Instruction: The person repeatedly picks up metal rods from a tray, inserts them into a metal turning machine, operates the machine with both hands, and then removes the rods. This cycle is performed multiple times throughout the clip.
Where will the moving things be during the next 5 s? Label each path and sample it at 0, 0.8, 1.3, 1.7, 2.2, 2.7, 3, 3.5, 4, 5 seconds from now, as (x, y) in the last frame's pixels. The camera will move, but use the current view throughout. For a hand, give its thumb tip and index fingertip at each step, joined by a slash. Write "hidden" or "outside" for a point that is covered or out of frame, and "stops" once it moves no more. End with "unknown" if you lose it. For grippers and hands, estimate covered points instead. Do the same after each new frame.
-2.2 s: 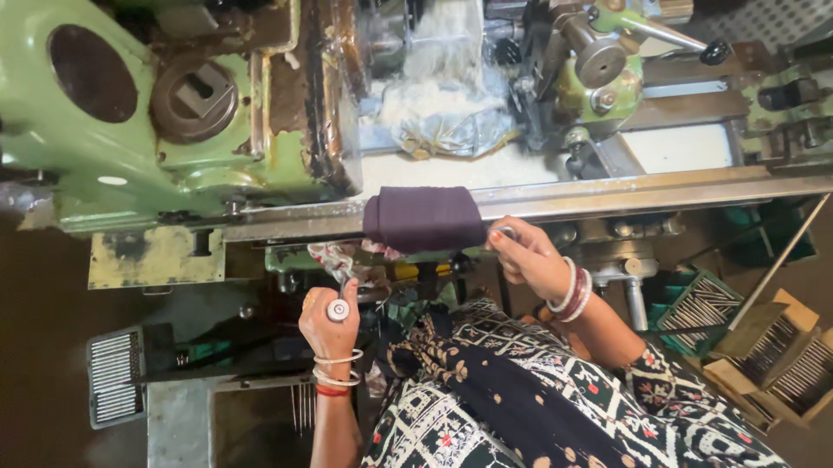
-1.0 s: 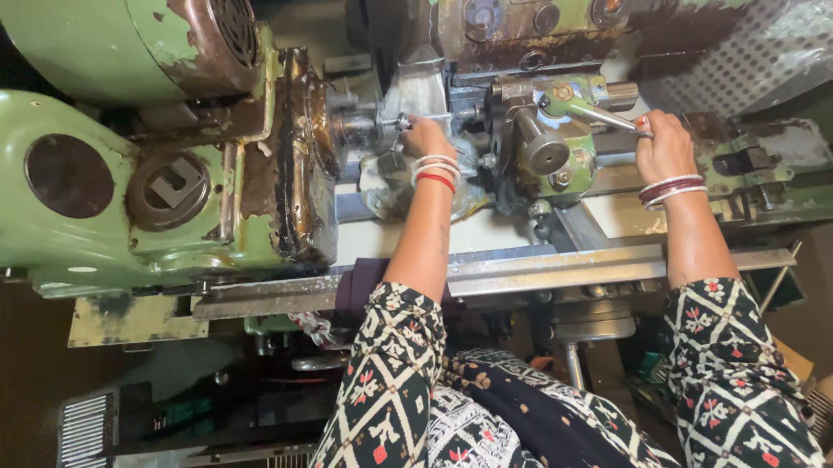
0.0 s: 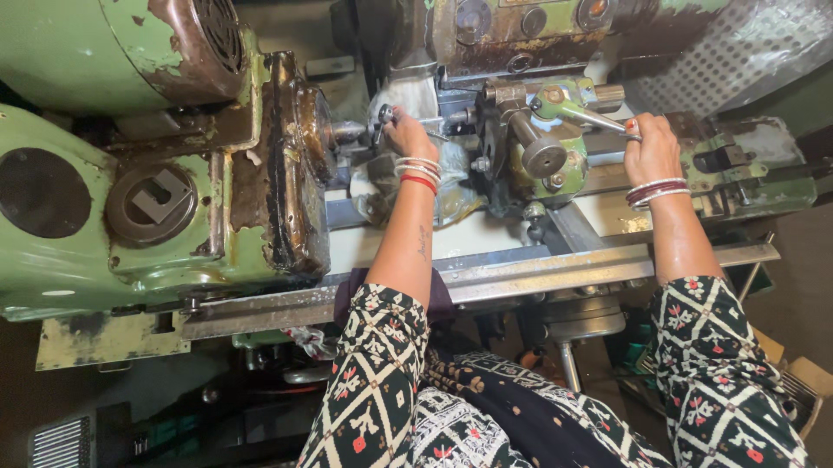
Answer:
steel rod: (416, 127) (415, 124) (405, 141) (406, 130) (411, 124) (407, 126) (402, 123) (402, 123) hidden hidden
steel rod: (428, 120) (428, 120) (416, 131) (417, 144) (417, 142) (419, 142) (371, 171) (226, 260) (317, 400) outside
metal ring clamp with pin: (385, 116) (385, 116) (379, 125) (371, 129) (367, 131) (362, 130) (361, 130) hidden hidden hidden
metal ring clamp with pin: (370, 131) (370, 131) hidden hidden hidden hidden hidden (174, 273) (347, 363) (300, 423)
left hand: (389, 100)/(396, 102) (391, 100)/(399, 107) (382, 106)/(386, 112) (372, 110)/(380, 112) (367, 103)/(380, 104) (368, 105)/(379, 106) (446, 141)/(429, 137) (216, 271)/(194, 265) (348, 365)/(330, 361) (321, 411)/(300, 408)
right hand: (634, 128)/(632, 127) (634, 132)/(632, 128) (623, 137)/(630, 142) (638, 125)/(637, 123) (628, 153)/(628, 144) (764, 189)/(756, 153) (699, 269)/(707, 257) (578, 299)/(578, 284) (374, 340)/(367, 345) (328, 383)/(336, 396)

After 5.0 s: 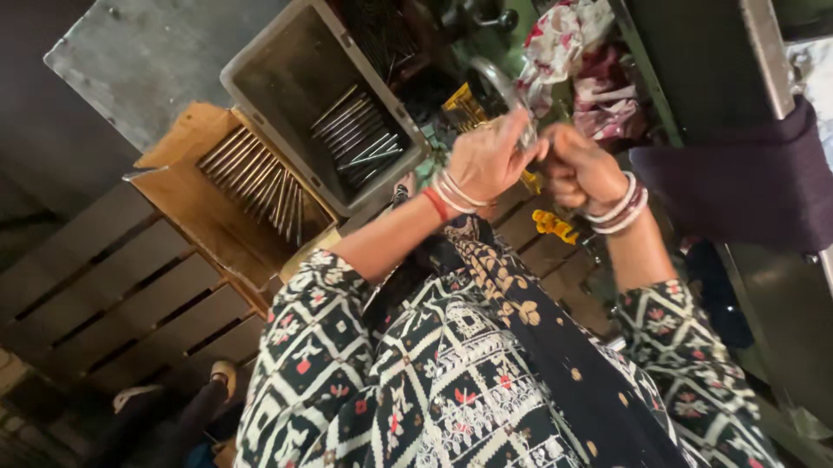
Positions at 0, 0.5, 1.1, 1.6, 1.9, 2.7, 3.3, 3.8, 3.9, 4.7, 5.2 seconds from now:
steel rod: (515, 131) (458, 148) (480, 125) (508, 119) (513, 122) (483, 129) hidden hidden hidden hidden hidden
steel rod: hidden hidden hidden hidden hidden hidden hidden hidden hidden (279, 110) (503, 139)
metal ring clamp with pin: (528, 134) (510, 167) (509, 123) (513, 115) (517, 123) (494, 130) (634, 69) (631, 127) (633, 130) (546, 110) (531, 98)
left hand: (536, 145)/(523, 118) (507, 161)/(504, 138) (507, 126)/(489, 94) (528, 110)/(516, 113) (527, 127)/(513, 115) (503, 137)/(492, 114) (462, 142)/(453, 139) (305, 155)/(304, 149) (270, 192)/(268, 188) (290, 118)/(301, 123) (526, 123)/(537, 87)
right hand: (554, 133)/(546, 150) (519, 149)/(517, 165) (530, 127)/(524, 138) (542, 114)/(539, 119) (554, 117)/(540, 122) (527, 130)/(519, 137) (643, 90)/(631, 100) (638, 149)/(623, 155) (641, 150)/(625, 158) (560, 122)/(548, 136) (542, 123)/(524, 125)

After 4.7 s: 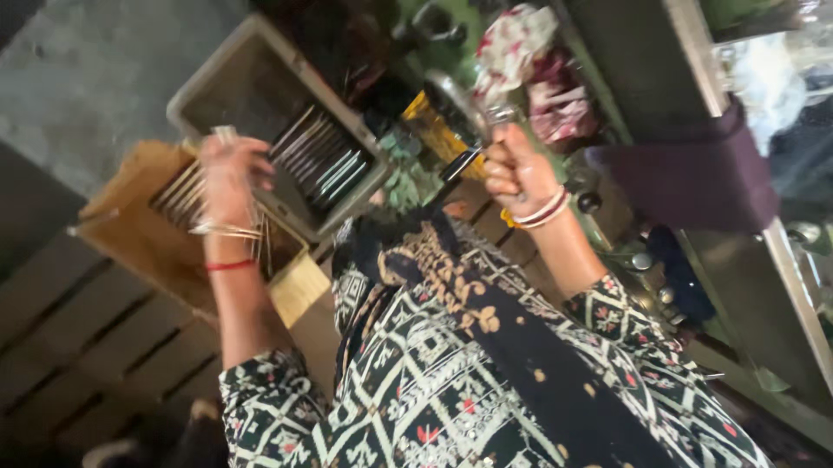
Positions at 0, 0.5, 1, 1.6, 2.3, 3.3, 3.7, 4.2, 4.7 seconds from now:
steel rod: hidden outside outside outside outside outside outside outside (746, 10)
steel rod: (228, 140) (473, 150) (500, 130) (603, 162) (793, 78) (788, 37) (807, 36) (805, 35) (814, 24)
metal ring clamp with pin: (501, 117) (493, 107) (522, 152) (684, 81) outside outside outside outside outside
left hand: (240, 147)/(252, 151) (483, 134)/(490, 98) (522, 175)/(525, 156) (576, 234)/(573, 226) outside/(815, 16) outside outside outside (735, 73)/(729, 58)
right hand: (516, 128)/(506, 142) (498, 130)/(481, 134) (515, 152)/(504, 177) (562, 190)/(543, 218) outside (817, 250)/(798, 258) outside/(827, 255) outside (763, 396)/(756, 387)

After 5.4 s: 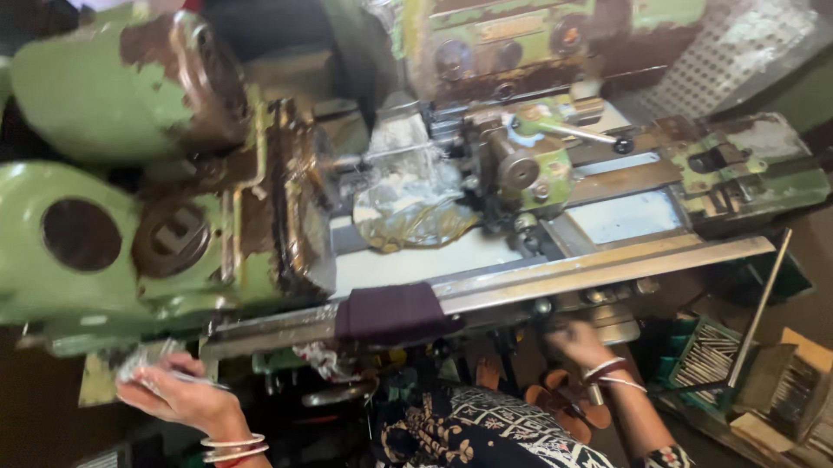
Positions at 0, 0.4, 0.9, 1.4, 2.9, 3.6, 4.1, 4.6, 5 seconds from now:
steel rod: (189, 377) (315, 395) (304, 422) (305, 418) hidden hidden hidden hidden hidden
steel rod: hidden hidden hidden hidden hidden outside (285, 396) (346, 385) (349, 385)
metal ring clamp with pin: (138, 365) (312, 394) (323, 406) (323, 393) (379, 341) (363, 362) (326, 362) (334, 351) (327, 355)
left hand: (154, 360)/(148, 358) (321, 388)/(302, 388) (327, 408)/(308, 405) (322, 402)/(312, 400) outside outside (290, 399)/(287, 392) (337, 364)/(325, 341) (334, 355)/(330, 341)
right hand: (550, 334)/(554, 335) (391, 349)/(392, 346) (337, 382)/(347, 396) (347, 366)/(348, 369) (397, 331)/(406, 338) (374, 353)/(380, 364) (340, 353)/(345, 361) (357, 340)/(354, 356) (351, 343)/(347, 337)

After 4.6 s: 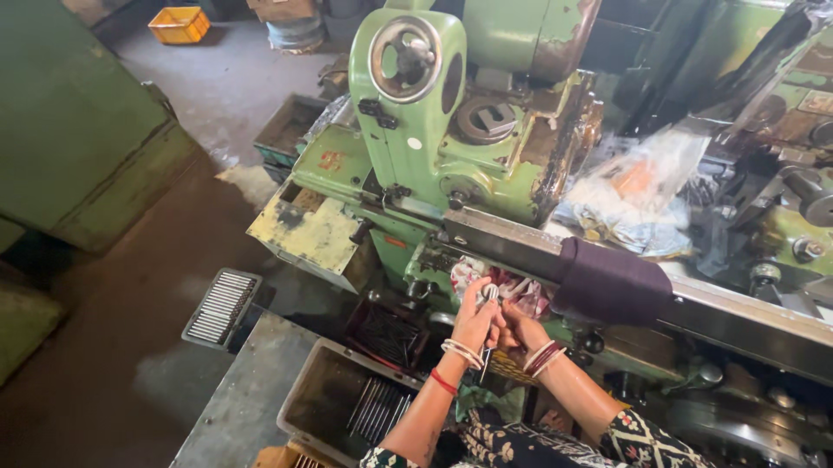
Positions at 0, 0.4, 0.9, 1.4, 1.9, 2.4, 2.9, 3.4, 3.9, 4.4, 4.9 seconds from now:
steel rod: hidden hidden hidden (683, 160) (683, 160) (683, 160) (683, 160) (683, 160) (683, 160) (685, 158) (675, 179)
steel rod: (488, 325) (485, 329) (472, 323) (545, 348) (639, 150) (659, 163) (655, 158) (669, 178) (667, 177) (651, 179) (654, 174)
metal ring clamp with pin: (491, 294) (486, 293) (505, 338) (552, 360) (635, 146) (653, 158) (650, 153) (643, 155) (641, 154) (625, 154) (621, 162)
left hand: (493, 303)/(490, 281) (489, 297)/(489, 285) (520, 332)/(507, 325) (574, 357)/(546, 353) (687, 145)/(670, 170) (671, 139)/(661, 153) (666, 139)/(660, 150) (659, 141)/(657, 152) (658, 140)/(649, 150) (642, 132)/(640, 141) (632, 140)/(635, 144)
right hand: (505, 301)/(497, 311) (512, 296)/(510, 289) (514, 338)/(526, 364) (566, 352)/(563, 373) outside outside outside outside outside outside outside

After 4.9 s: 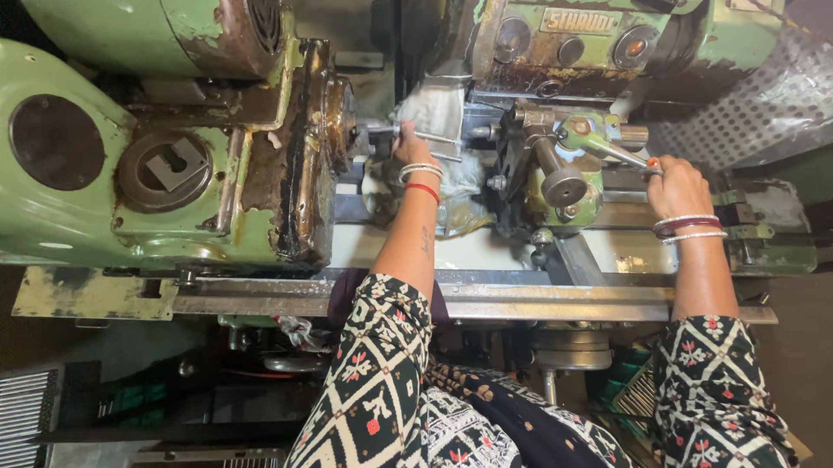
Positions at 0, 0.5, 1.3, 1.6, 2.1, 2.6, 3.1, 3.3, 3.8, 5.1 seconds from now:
ball-tipped tailstock lever: (618, 153) (606, 164) (607, 168) (620, 160) (629, 161) (629, 161) hidden hidden hidden hidden
steel rod: (437, 153) (435, 153) (435, 155) (435, 155) (396, 171) (308, 207) (272, 381) (276, 410) (214, 441) hidden
metal ring clamp with pin: hidden hidden hidden hidden hidden (296, 188) (292, 367) (322, 360) (268, 384) (316, 332)
left hand: (396, 107)/(404, 107) (394, 105)/(403, 106) (390, 107)/(397, 113) (391, 108)/(398, 113) (464, 146)/(449, 146) (324, 203)/(291, 193) (302, 365)/(283, 361) (321, 366)/(301, 358) (265, 393)/(249, 386) outside
right hand: (655, 174)/(654, 168) (634, 186)/(643, 192) (633, 184)/(636, 193) (648, 193)/(646, 174) (790, 303)/(784, 297) (634, 322)/(632, 314) (375, 338)/(377, 346) (341, 337)/(344, 342) (302, 359)/(302, 368) (336, 320)/(340, 328)

